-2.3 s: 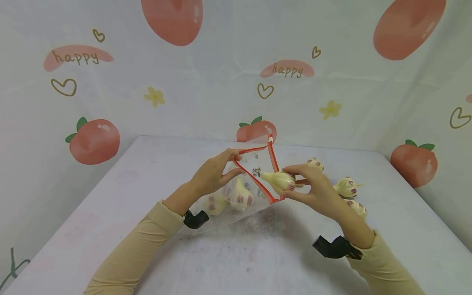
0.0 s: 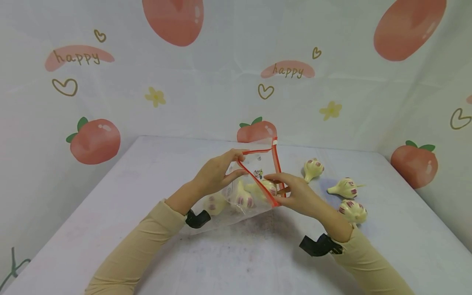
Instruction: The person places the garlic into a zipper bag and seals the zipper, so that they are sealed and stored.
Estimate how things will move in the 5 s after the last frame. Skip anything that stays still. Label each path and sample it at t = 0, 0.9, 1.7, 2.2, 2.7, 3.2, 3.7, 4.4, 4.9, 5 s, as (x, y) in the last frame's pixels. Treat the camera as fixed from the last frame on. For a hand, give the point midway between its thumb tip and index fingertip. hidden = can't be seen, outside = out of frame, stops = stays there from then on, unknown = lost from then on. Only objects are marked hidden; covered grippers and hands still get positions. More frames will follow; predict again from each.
garlic bulb: (265, 190) (255, 197) stops
right hand: (267, 189) (262, 195) (268, 190) (289, 184) (309, 178) (334, 187) (345, 199) (343, 208) stops

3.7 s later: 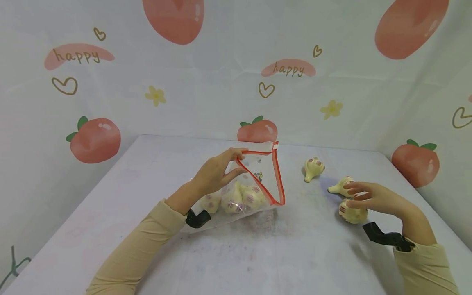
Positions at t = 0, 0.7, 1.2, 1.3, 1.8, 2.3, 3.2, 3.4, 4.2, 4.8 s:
garlic bulb: (353, 211) (353, 211) (350, 209) (349, 208) (341, 198) (334, 193) (324, 190) (320, 185) (306, 179) (299, 178)
right hand: (346, 198) (343, 207) (341, 208) (341, 206) (335, 198) (329, 193) (320, 190) (316, 186) (302, 179) (294, 180)

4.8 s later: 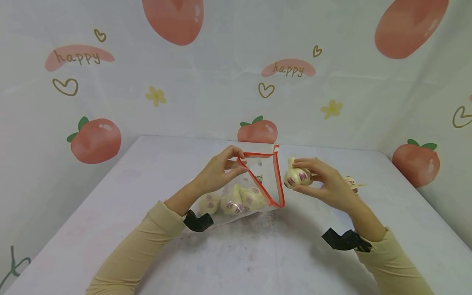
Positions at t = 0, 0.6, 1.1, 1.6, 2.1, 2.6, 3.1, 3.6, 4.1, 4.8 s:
garlic bulb: (298, 178) (288, 180) (281, 184) (276, 186) (274, 188) (272, 190) (267, 193) (264, 194) (264, 195) (268, 194)
right hand: (294, 180) (284, 183) (277, 187) (272, 189) (268, 191) (265, 191) (263, 190) (263, 191) (264, 194) (268, 192)

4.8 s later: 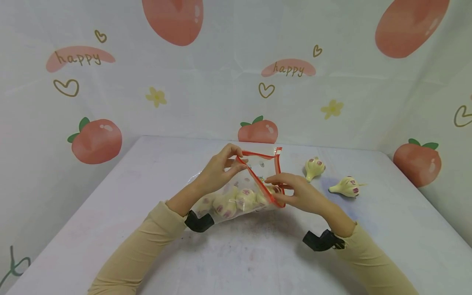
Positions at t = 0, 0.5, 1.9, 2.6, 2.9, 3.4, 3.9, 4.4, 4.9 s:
clear zipper bag with red trim: (240, 188) (241, 186) (241, 170) (242, 179) stops
left hand: (243, 163) (239, 160) (227, 139) (233, 148) (233, 150) stops
right hand: (268, 191) (282, 182) (302, 177) (331, 169) (347, 167) (349, 176) (348, 182) (349, 182) (348, 178)

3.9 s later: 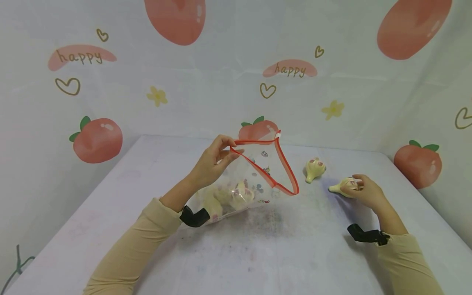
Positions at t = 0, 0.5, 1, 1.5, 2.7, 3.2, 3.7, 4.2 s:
garlic bulb: (347, 187) (347, 186) (347, 184) (344, 177) (329, 164) (324, 160) (320, 158) (310, 162)
right hand: (349, 183) (349, 184) (348, 180) (344, 174) (331, 161) (324, 158) (319, 157) (310, 160)

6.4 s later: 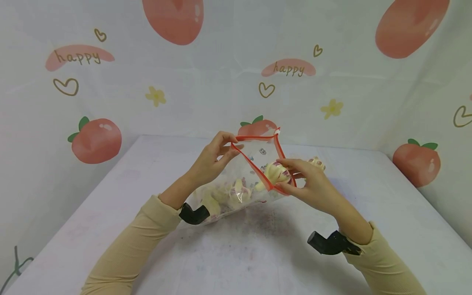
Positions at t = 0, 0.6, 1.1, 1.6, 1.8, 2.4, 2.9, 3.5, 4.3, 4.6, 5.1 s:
garlic bulb: (277, 175) (257, 187) stops
right hand: (277, 175) (277, 178) (282, 175) (294, 166) (301, 163) (318, 159) (321, 161) (316, 163) (316, 165) (317, 163) (320, 157)

